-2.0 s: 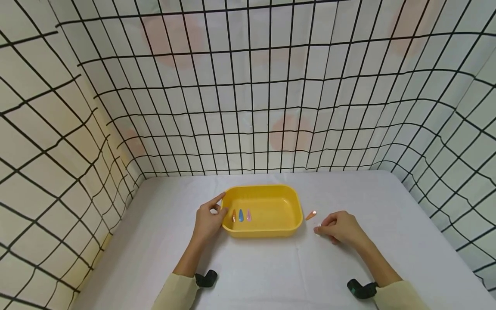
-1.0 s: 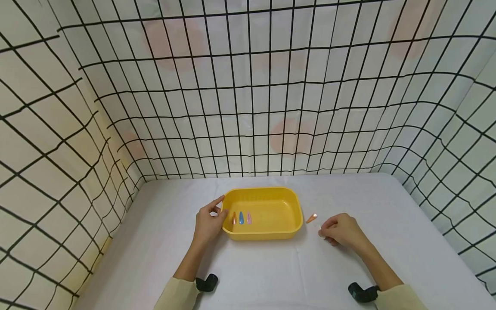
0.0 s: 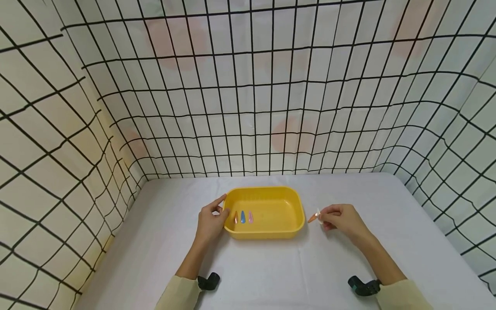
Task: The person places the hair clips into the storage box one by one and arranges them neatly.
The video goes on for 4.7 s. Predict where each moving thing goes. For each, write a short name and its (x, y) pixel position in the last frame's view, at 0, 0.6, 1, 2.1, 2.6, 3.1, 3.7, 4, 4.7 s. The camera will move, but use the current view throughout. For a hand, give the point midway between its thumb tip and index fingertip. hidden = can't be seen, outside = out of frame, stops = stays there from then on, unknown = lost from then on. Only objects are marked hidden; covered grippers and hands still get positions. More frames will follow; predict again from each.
white hair clip: (319, 218) (307, 206) (296, 204) (268, 205) (263, 209) (260, 213) (259, 218) stops
right hand: (322, 216) (310, 206) (301, 204) (273, 205) (267, 210) (264, 213) stops

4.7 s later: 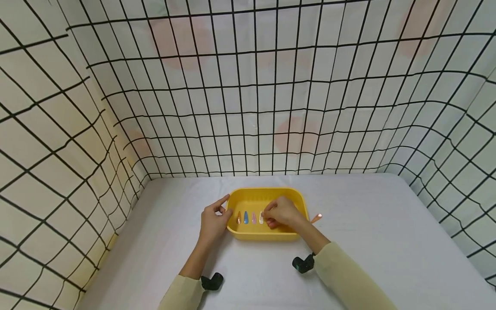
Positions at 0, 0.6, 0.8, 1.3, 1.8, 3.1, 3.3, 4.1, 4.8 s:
right hand: (267, 214) (275, 207) (283, 203) (304, 199) (317, 206) (316, 219) (317, 218) (321, 216) (321, 209)

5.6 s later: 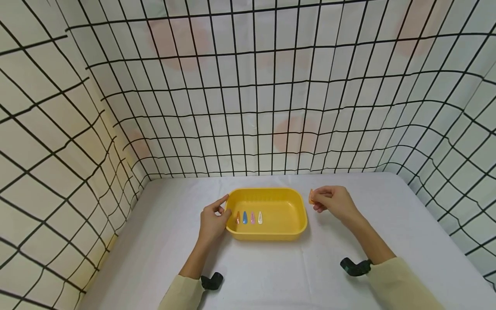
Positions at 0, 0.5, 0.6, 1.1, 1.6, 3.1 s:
peach orange hair clip: (312, 197) (297, 197) (293, 198) (278, 204) (271, 208) (268, 218)
right hand: (315, 195) (299, 196) (296, 197) (282, 202) (274, 208) (272, 216)

